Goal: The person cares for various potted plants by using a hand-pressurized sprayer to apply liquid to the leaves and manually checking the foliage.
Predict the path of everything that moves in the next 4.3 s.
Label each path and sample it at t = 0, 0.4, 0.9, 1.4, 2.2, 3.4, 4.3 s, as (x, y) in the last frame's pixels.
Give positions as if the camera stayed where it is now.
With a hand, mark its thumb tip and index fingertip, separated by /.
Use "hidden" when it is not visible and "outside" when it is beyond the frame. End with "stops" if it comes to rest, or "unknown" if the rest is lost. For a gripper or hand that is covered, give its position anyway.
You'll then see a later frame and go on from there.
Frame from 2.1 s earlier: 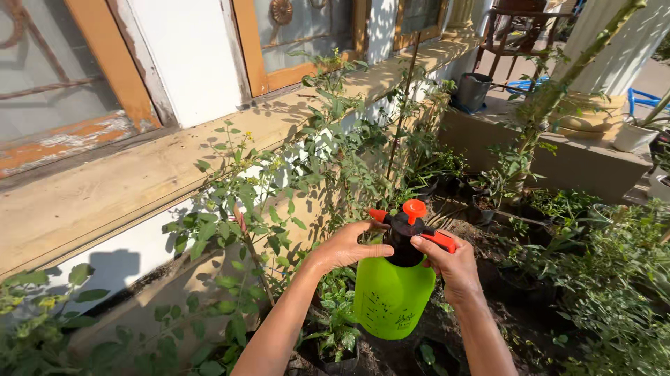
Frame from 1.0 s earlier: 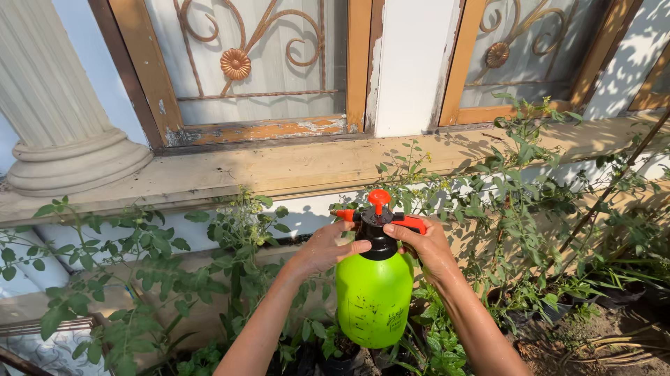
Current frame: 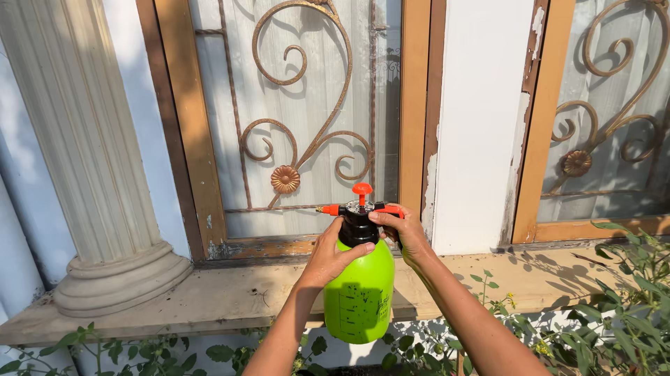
green pump sprayer: (358, 275) (336, 249) (329, 245) stops
left hand: (371, 248)/(357, 224) (346, 223)/(333, 206) (341, 219)/(323, 199) (344, 222)/(324, 205) (345, 223)/(325, 206) (342, 218)/(327, 204) (341, 218)/(326, 204)
right hand: (375, 216)/(378, 218) (348, 197)/(354, 202) (328, 174)/(332, 162) (323, 153)/(326, 151) (319, 127)/(322, 134) (313, 170)/(318, 177) (316, 158)/(324, 162)

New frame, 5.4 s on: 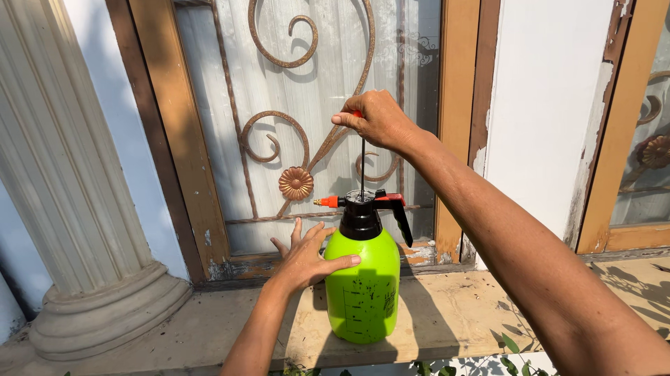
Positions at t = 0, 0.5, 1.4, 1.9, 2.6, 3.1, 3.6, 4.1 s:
left hand: (356, 269)/(334, 233) (360, 266)/(338, 228) (362, 271)/(344, 224) stops
right hand: (333, 120)/(344, 122) (336, 182)/(342, 186) (329, 183)/(337, 188) (337, 130)/(343, 135) (338, 116)/(341, 116) (332, 187)/(338, 187) (332, 124)/(341, 130) (331, 177)/(336, 175)

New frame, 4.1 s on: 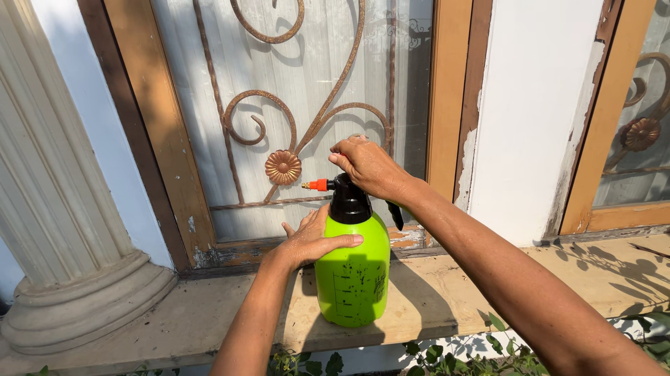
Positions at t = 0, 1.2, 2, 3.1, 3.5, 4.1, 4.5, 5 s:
left hand: (361, 244)/(339, 202) (358, 230)/(339, 204) (357, 228)/(336, 202) stops
right hand: (329, 155)/(334, 153) (337, 66)/(336, 65) (335, 72)/(336, 71) (336, 117)/(335, 114) (333, 150)/(334, 143) (338, 143)/(335, 136) (339, 112)/(339, 104) (338, 149)/(337, 139)

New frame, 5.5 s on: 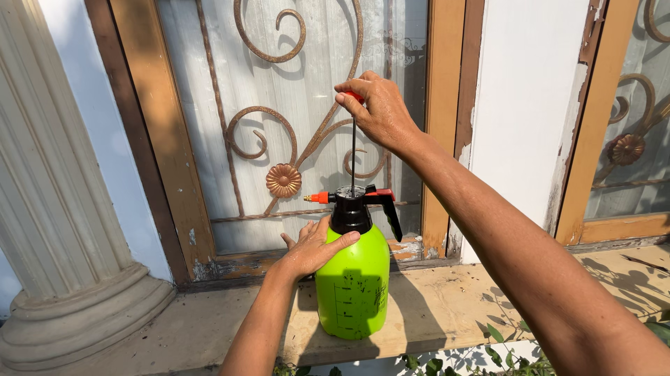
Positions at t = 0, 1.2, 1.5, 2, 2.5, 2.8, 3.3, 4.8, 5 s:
right hand: (338, 101)/(339, 94) (324, 128)/(332, 144) (329, 170)/(330, 171) (338, 123)/(326, 123) (337, 151)/(328, 148) (339, 115)/(328, 114) (335, 148)/(328, 144) (335, 173)/(332, 170) (338, 167)/(331, 164)

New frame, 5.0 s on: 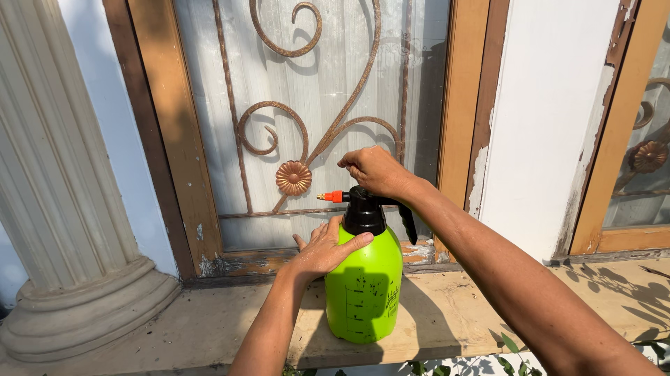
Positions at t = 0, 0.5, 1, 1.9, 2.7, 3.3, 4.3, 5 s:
right hand: (350, 164)/(342, 161) (339, 136)/(349, 149) (341, 130)/(351, 139) (346, 101)/(351, 106) (339, 123)/(345, 127) (341, 168)/(354, 180) (342, 163)/(359, 174) (337, 169)/(353, 180)

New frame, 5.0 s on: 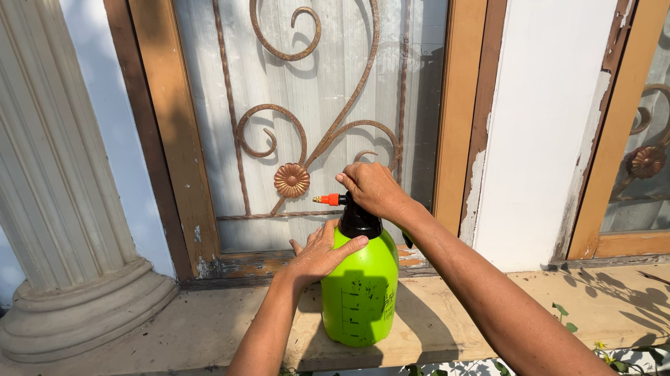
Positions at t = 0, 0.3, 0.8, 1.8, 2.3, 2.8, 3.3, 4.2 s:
green pump sprayer: (359, 273) (360, 269) (361, 270) (362, 271) (364, 269) (364, 267) (346, 288) outside
left hand: (366, 241)/(343, 223) (366, 239)/(343, 220) (365, 239)/(342, 222) (364, 238)/(340, 221) (369, 238)/(336, 215) (347, 232)/(333, 207) (374, 222)/(377, 232) (624, 303)/(665, 375)
right hand: (337, 174)/(352, 184) (339, 141)/(348, 146) (336, 160)/(351, 173) (335, 173)/(347, 183) (390, 176)/(397, 204) (385, 196)/(404, 212) (379, 222)/(383, 240) outside

